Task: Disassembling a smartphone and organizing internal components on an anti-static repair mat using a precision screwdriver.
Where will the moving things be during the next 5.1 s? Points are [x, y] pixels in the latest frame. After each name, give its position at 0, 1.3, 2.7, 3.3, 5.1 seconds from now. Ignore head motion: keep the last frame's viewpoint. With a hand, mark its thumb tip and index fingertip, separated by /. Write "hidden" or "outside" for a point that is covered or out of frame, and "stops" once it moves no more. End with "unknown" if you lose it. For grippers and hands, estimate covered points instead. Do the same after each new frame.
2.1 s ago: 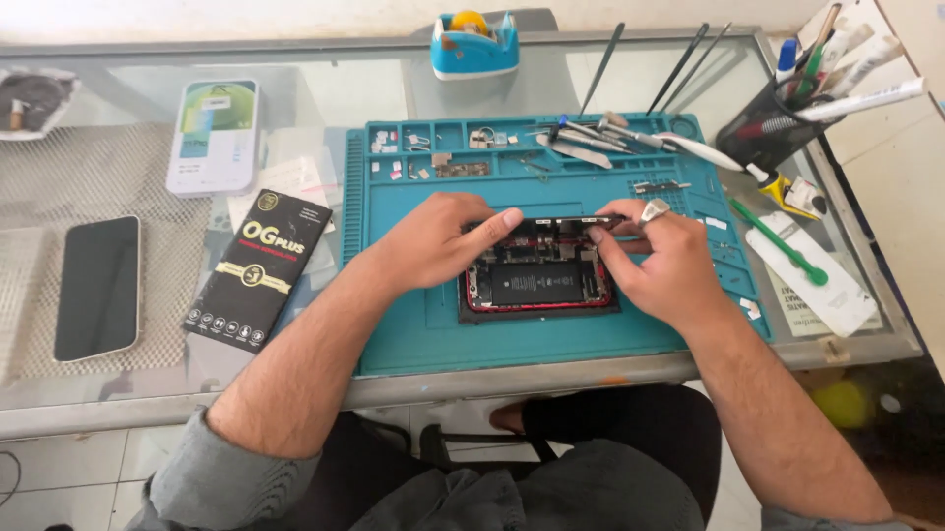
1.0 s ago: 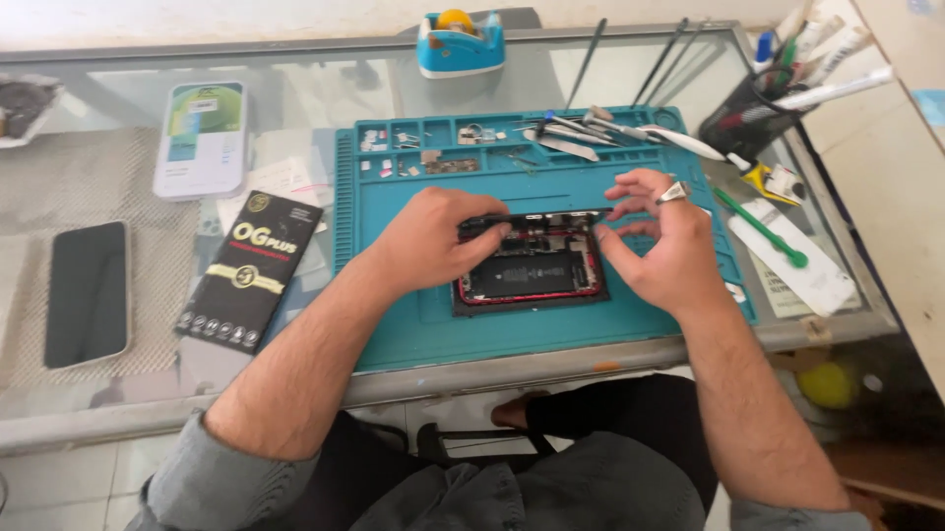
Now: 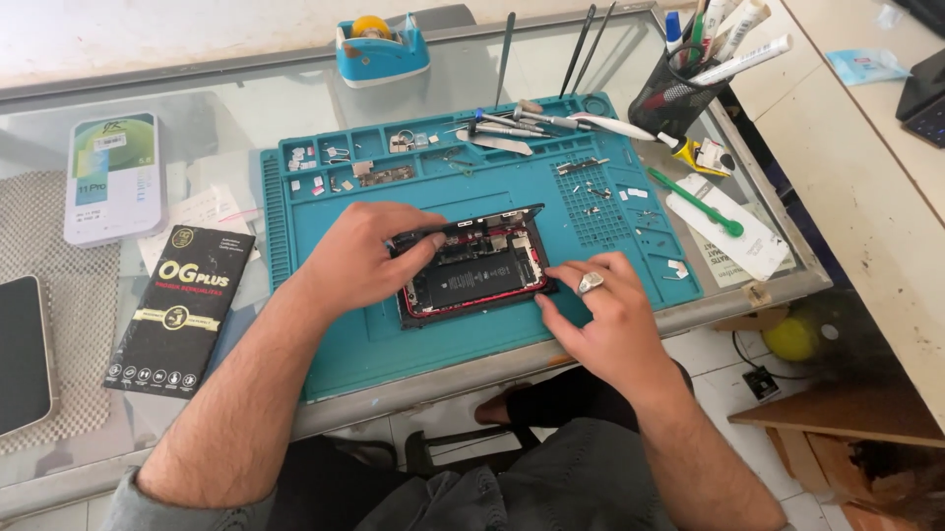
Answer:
right hand: [542, 293]/[544, 272] [596, 238]/[596, 219] [499, 261]/[497, 256] [496, 299]/[493, 278] [531, 278]/[521, 268]

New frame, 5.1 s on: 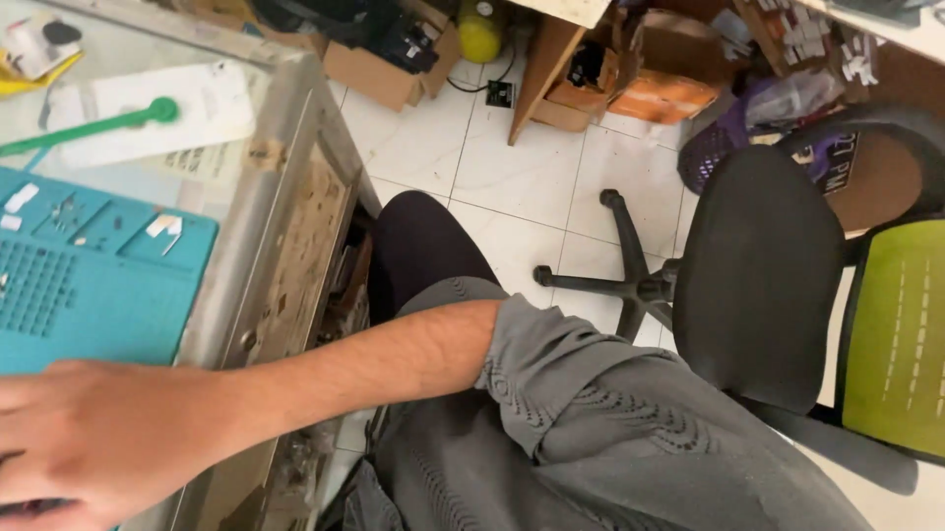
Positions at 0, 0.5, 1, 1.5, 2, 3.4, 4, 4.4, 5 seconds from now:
right hand: outside [39, 498]/[49, 477] [38, 515]/[53, 485] outside outside outside outside outside outside

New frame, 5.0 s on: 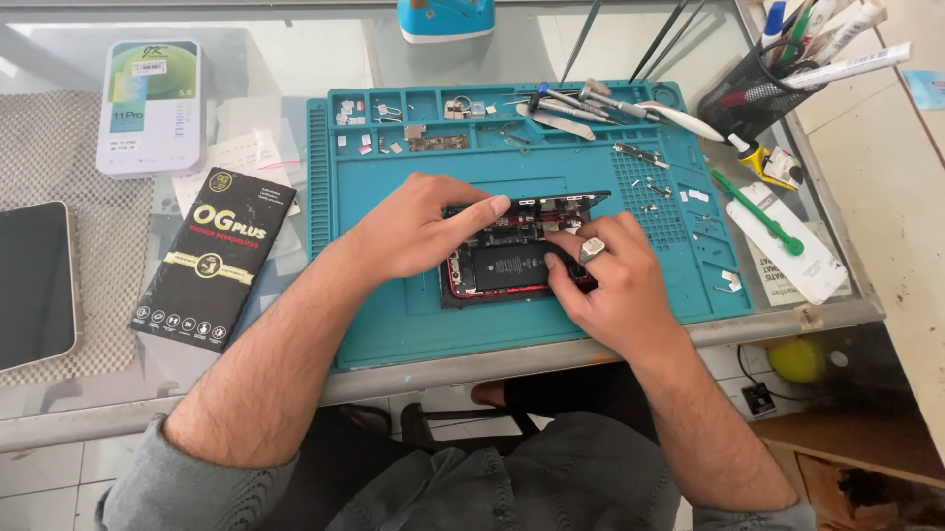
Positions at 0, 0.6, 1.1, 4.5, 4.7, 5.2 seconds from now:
black smartphone screen panel: [529, 208] [529, 206] [529, 237] [527, 257] stops
left hand: [500, 202]/[508, 214] [498, 199]/[505, 212] [508, 271]/[513, 221] [396, 373]/[396, 362] [400, 394]/[403, 382] [438, 497]/[418, 513]
right hand: [554, 254]/[548, 241] [638, 235]/[615, 219] [668, 231]/[666, 202] [600, 217]/[603, 216] [592, 217]/[597, 216] [594, 253]/[599, 249]

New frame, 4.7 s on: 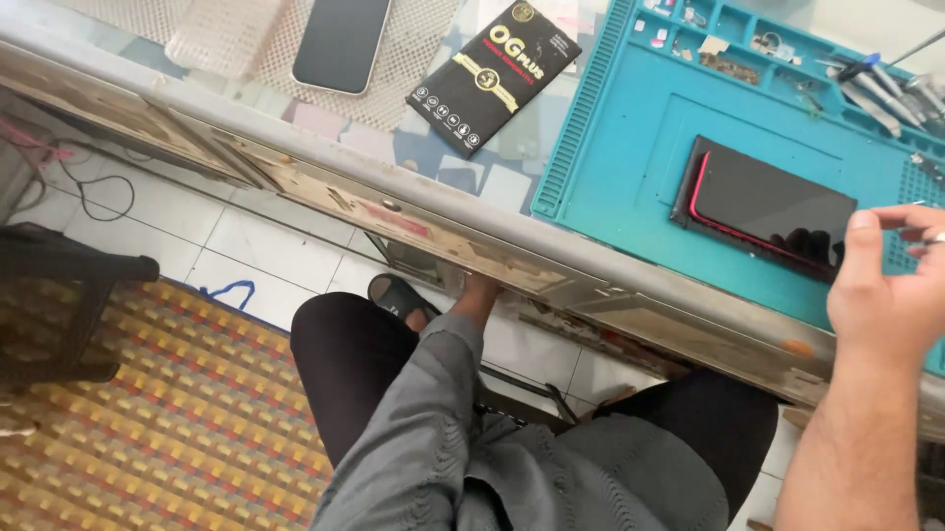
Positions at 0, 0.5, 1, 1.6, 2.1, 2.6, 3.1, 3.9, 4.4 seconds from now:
clear zip bag of small parts: hidden [549, 385] [886, 155] [870, 104] [857, 110] [883, 73] [830, 75] [815, 82] [807, 75]
left hand: [496, 312]/[500, 304] [543, 401]/[517, 405] outside/[906, 103] [889, 60]/[804, 100] [866, 84]/[799, 123] [809, 104]/[778, 110] [816, 48]/[819, 41] [821, 49]/[827, 30] [801, 89]/[817, 27]
right hand: [872, 217]/[876, 220] [878, 248]/[888, 246] outside [878, 91]/[887, 73] [887, 71]/[925, 81] [936, 63]/[940, 54] [934, 86]/[928, 81] [841, 96]/[840, 103] [846, 94]/[836, 94]

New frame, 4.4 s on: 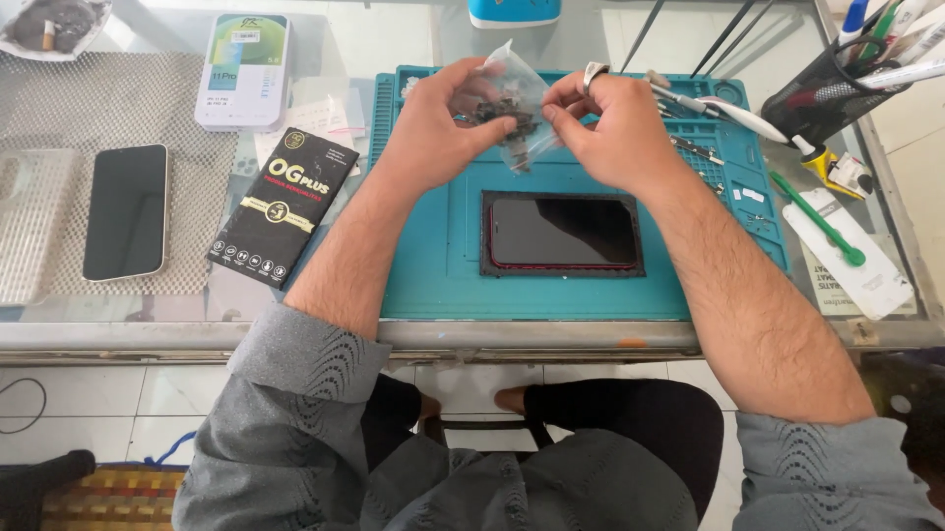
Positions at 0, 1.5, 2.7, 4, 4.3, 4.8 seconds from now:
clear zip bag of small parts: [512, 108] [505, 113] [502, 112] [485, 108] stops
bunch of small metal shield plates: [520, 159] [533, 168] [536, 164] [534, 164] [529, 167] [541, 167]
left hand: [510, 121]/[501, 70] [508, 140]/[523, 108] [519, 142]/[512, 117] [504, 129]/[504, 105] [510, 134]/[515, 111] [516, 138]/[509, 113]
right hand: [548, 113]/[543, 114] [529, 144]/[533, 125] [535, 131]/[529, 114] [542, 162]/[542, 151] [534, 174]/[542, 160] [537, 137]/[530, 109]

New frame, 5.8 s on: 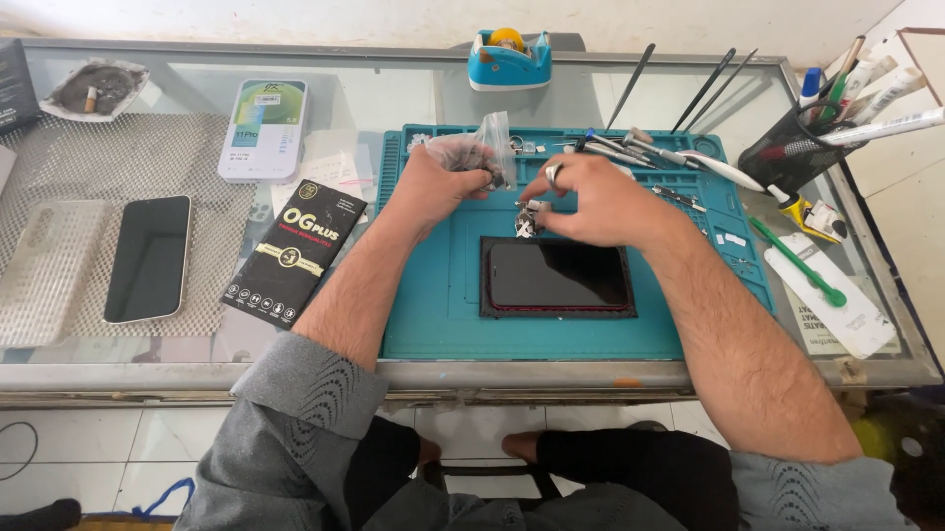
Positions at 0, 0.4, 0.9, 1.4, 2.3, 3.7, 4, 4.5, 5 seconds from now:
right hand: [540, 214]/[523, 197] [545, 209]/[544, 205] [547, 194]/[545, 181] [545, 203]/[539, 195] [541, 200]/[535, 199] [558, 193]/[554, 188] [557, 184]/[551, 180] [567, 206]/[563, 198] [546, 210]/[545, 197]

